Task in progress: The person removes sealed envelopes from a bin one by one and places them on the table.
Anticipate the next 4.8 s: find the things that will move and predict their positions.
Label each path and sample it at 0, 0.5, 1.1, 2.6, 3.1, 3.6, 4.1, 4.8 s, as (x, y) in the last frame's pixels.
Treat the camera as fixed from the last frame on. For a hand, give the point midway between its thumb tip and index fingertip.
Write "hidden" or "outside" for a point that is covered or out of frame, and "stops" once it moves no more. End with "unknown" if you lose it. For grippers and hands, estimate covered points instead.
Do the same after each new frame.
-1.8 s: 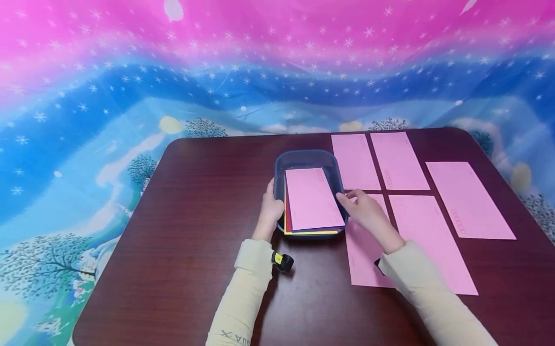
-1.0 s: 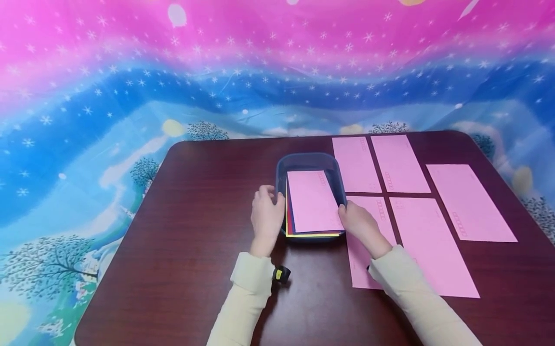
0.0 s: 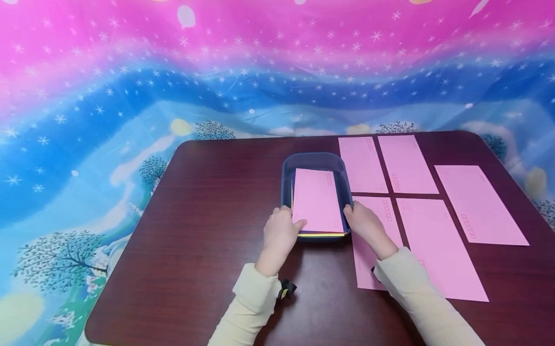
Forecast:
pink envelope: (317, 200) (308, 175) (256, 158) (264, 166) stops
left hand: (302, 219) (284, 198) (240, 178) (259, 184) (259, 183) (261, 177) (300, 204) (308, 218)

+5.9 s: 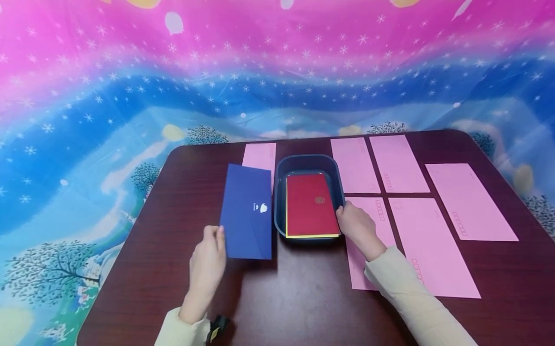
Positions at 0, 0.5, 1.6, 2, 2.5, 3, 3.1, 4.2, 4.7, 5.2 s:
dark blue envelope: (247, 211) (238, 243) (247, 244) stops
red envelope: (311, 205) (311, 205) (311, 205) (311, 205) (311, 205) (311, 205) (311, 205) (298, 198) (265, 180) (224, 183)
left hand: (224, 230) (216, 261) (232, 267) (230, 267) (245, 234) (294, 224) (297, 226) (283, 207) (240, 200) (207, 203)

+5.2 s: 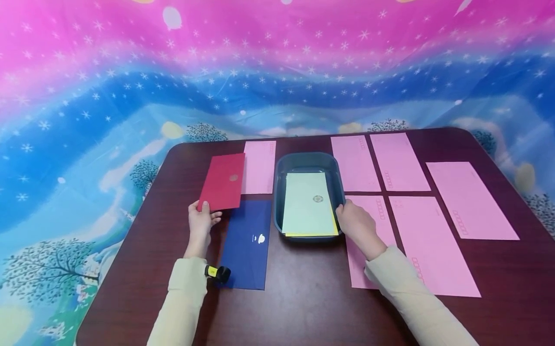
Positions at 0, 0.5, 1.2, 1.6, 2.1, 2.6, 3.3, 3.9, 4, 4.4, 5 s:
red envelope: (223, 182) (217, 179) (217, 173) stops
left hand: (207, 202) (205, 199) (215, 194) (217, 193) (216, 191) (242, 187) (226, 197) (266, 188) (280, 193) (299, 217) (292, 207)

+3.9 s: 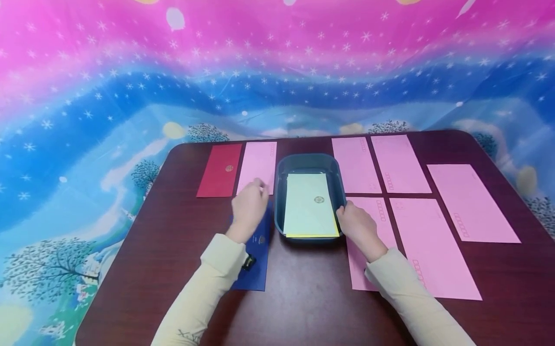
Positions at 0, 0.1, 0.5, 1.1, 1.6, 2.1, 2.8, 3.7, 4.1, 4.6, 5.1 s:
light green envelope: (309, 204) (309, 204) (309, 204) (307, 199) (276, 199) (204, 224) (198, 240) stops
left hand: (267, 189) (281, 194) (300, 218) (293, 208) (253, 212) (179, 238) (179, 261) (182, 264) (181, 264) (180, 263) (231, 222)

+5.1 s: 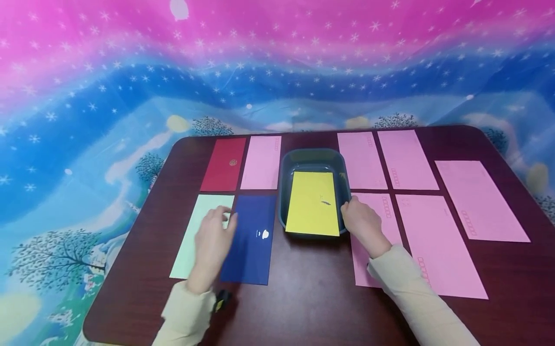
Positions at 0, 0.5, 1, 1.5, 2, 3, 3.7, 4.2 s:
yellow envelope: (312, 203) (312, 203) (313, 202) (309, 194) (297, 181) (190, 176) (173, 199) (173, 195)
left hand: (235, 216) (294, 215) (295, 222) (293, 217) (289, 209) (171, 199) (147, 218) (156, 219)

